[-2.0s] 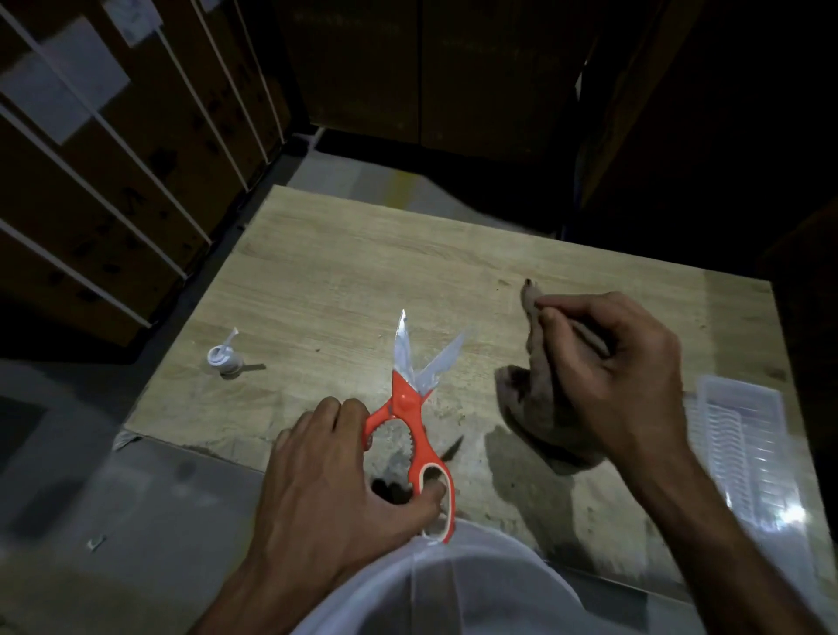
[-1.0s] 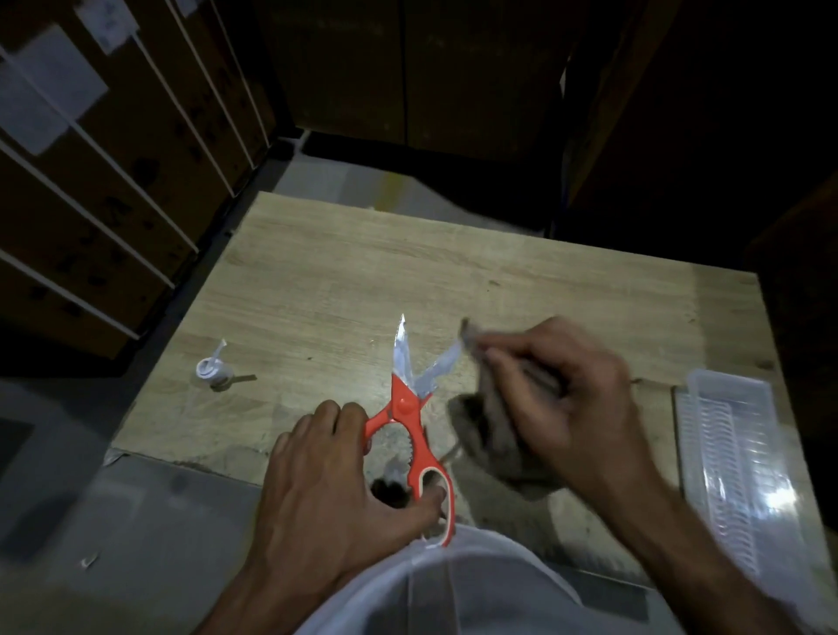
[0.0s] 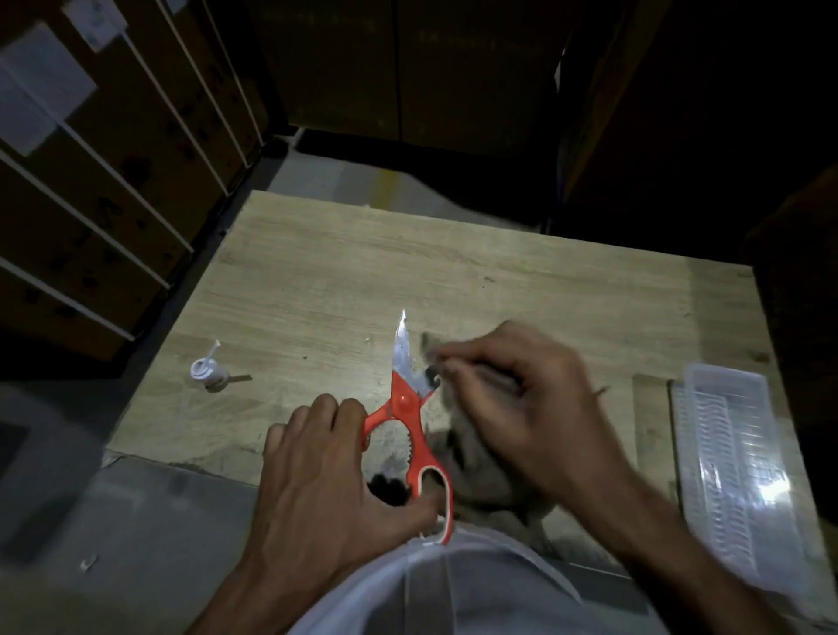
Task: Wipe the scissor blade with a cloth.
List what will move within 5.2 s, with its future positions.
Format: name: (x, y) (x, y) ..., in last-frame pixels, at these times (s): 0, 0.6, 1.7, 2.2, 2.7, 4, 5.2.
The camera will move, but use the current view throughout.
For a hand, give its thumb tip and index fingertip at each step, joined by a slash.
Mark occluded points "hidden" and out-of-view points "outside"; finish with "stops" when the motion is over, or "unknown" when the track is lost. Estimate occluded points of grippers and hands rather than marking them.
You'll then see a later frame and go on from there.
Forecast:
grey-brown cloth: (484, 452) (526, 428) (546, 419) (479, 458) (463, 448) (454, 436) (453, 438)
left hand: (439, 491)/(368, 454) (431, 496)/(358, 462) (431, 504)/(360, 477) (435, 497)/(364, 462) (432, 504)/(354, 465) (430, 491)/(358, 462) (437, 493)/(370, 465)
right hand: (456, 365)/(438, 347) (483, 338)/(476, 334) (517, 330)/(512, 323) (435, 388)/(393, 368) (387, 360)/(374, 349) (382, 336)/(372, 326) (396, 342)/(381, 331)

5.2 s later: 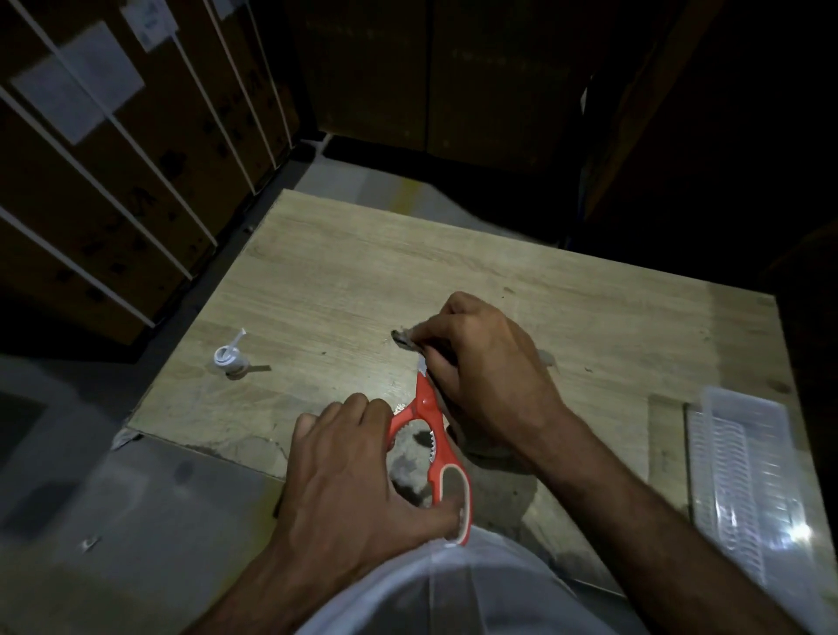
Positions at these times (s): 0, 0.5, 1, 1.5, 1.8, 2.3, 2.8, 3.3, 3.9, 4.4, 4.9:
red-handled scissors: (426, 406) (420, 407) (422, 404) (424, 418) (429, 420) (418, 421) (425, 429) (414, 422) (417, 415) (407, 415) (424, 399)
grey-brown cloth: (474, 435) (502, 372) (477, 471) (498, 455) (502, 411) (475, 495) (473, 433) (487, 510) (475, 424) (475, 495) (472, 417)
left hand: (457, 486)/(393, 453) (452, 497)/(382, 459) (455, 485)/(391, 462) (457, 510)/(387, 470) (462, 516)/(393, 480) (453, 515)/(389, 474) (464, 533)/(387, 486) (454, 511)/(381, 472) (451, 511)/(379, 470) (454, 507)/(386, 461) (455, 493)/(388, 450)
right hand: (425, 338)/(410, 327) (483, 281)/(465, 270) (425, 383)/(408, 375) (426, 350)/(417, 343) (447, 313)/(436, 310) (421, 396)/(404, 377) (437, 330)/(424, 325) (417, 401)/(398, 384) (418, 322)/(408, 317) (398, 388)/(385, 377) (424, 312)/(414, 311)

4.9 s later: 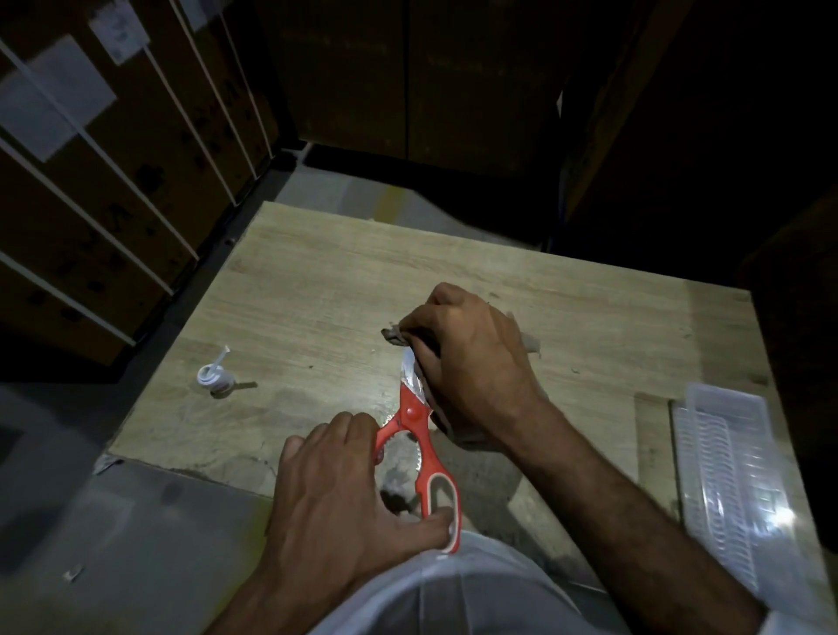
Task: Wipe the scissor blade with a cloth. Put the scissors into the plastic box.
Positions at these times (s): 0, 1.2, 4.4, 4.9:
red-handled scissors: (412, 414) (425, 367) (655, 180) (700, 336)
grey-brown cloth: (461, 429) (554, 448) stops
left hand: (447, 508)/(378, 467) (456, 464)/(407, 418) unknown
right hand: (409, 326)/(398, 324) (444, 429)/(435, 436) (660, 210)/(610, 231) (673, 343)/(665, 376)

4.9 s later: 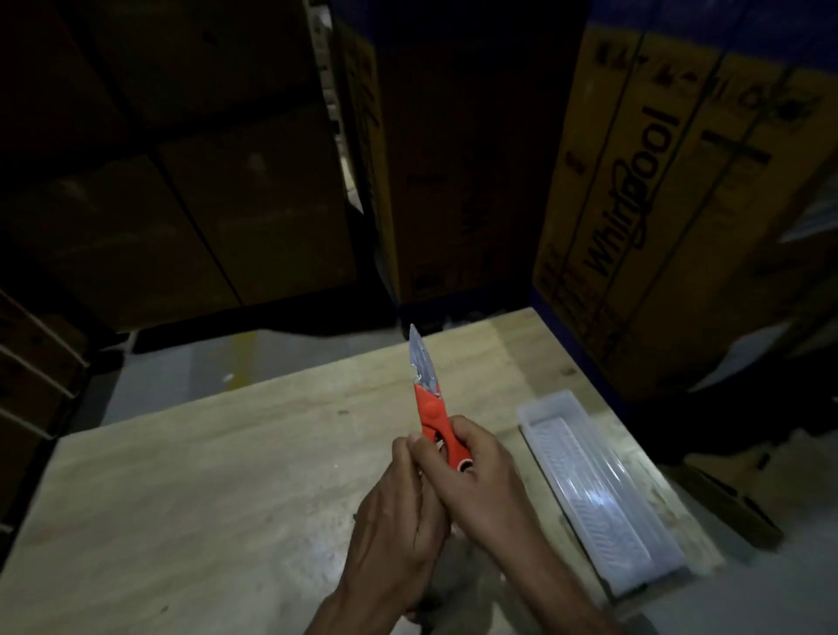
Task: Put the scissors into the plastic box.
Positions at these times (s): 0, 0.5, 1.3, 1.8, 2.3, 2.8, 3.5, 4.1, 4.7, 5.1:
red-handled scissors: (433, 415) (587, 486) (606, 459) (601, 451) (601, 449) (604, 452) (613, 475) (569, 509) (586, 499) (596, 494)
clear plastic box with ribbed insert: (596, 495) (596, 495) (554, 453) (549, 450) stops
clear plastic lid: (604, 488) (604, 488) (556, 449) (550, 446) stops
right hand: (414, 434)/(430, 458) (570, 497)/(584, 518) (574, 463)/(583, 459) (575, 461)/(582, 461) (576, 459)/(582, 458) (577, 459)/(582, 453) (573, 490)/(598, 481) (538, 547)/(577, 502) (557, 539)/(582, 490) (571, 539)/(570, 462)

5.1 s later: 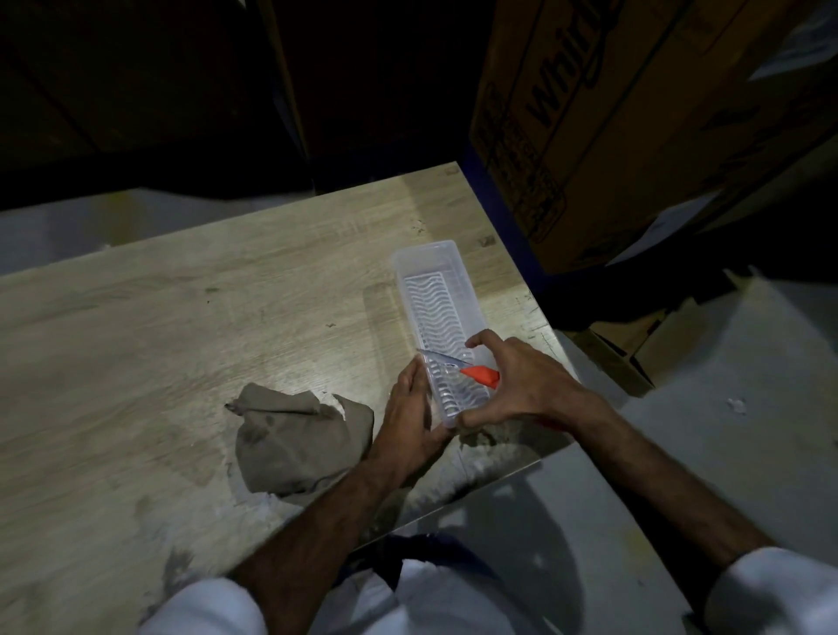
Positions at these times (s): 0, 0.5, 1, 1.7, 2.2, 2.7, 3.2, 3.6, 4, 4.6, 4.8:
red-handled scissors: (487, 377) (466, 386) (495, 357) (515, 305) (469, 358) (430, 331) (435, 344) stops
clear plastic lid: (445, 326) (436, 328) (453, 327) (456, 304) (406, 316) (306, 365) (403, 349) (439, 337) (436, 336) (436, 333) (446, 331)
left hand: (472, 406)/(437, 352) (455, 387)/(449, 370) (445, 389)/(439, 370) (445, 405)/(405, 365) (398, 331)/(404, 322) (279, 384)/(286, 355) (393, 381)/(379, 341) (435, 359)/(424, 335) (425, 354)/(409, 338) (438, 348)/(403, 295) (417, 298)/(395, 249)
right hand: (454, 423)/(467, 343) (429, 425)/(458, 344) (445, 399)/(479, 327) (460, 345)/(481, 315) (416, 403)/(452, 324) (434, 343)/(436, 324) (468, 322)/(465, 306) (455, 336)/(473, 304) (448, 332)/(469, 303) (442, 327)/(457, 301) (422, 359)/(467, 312)

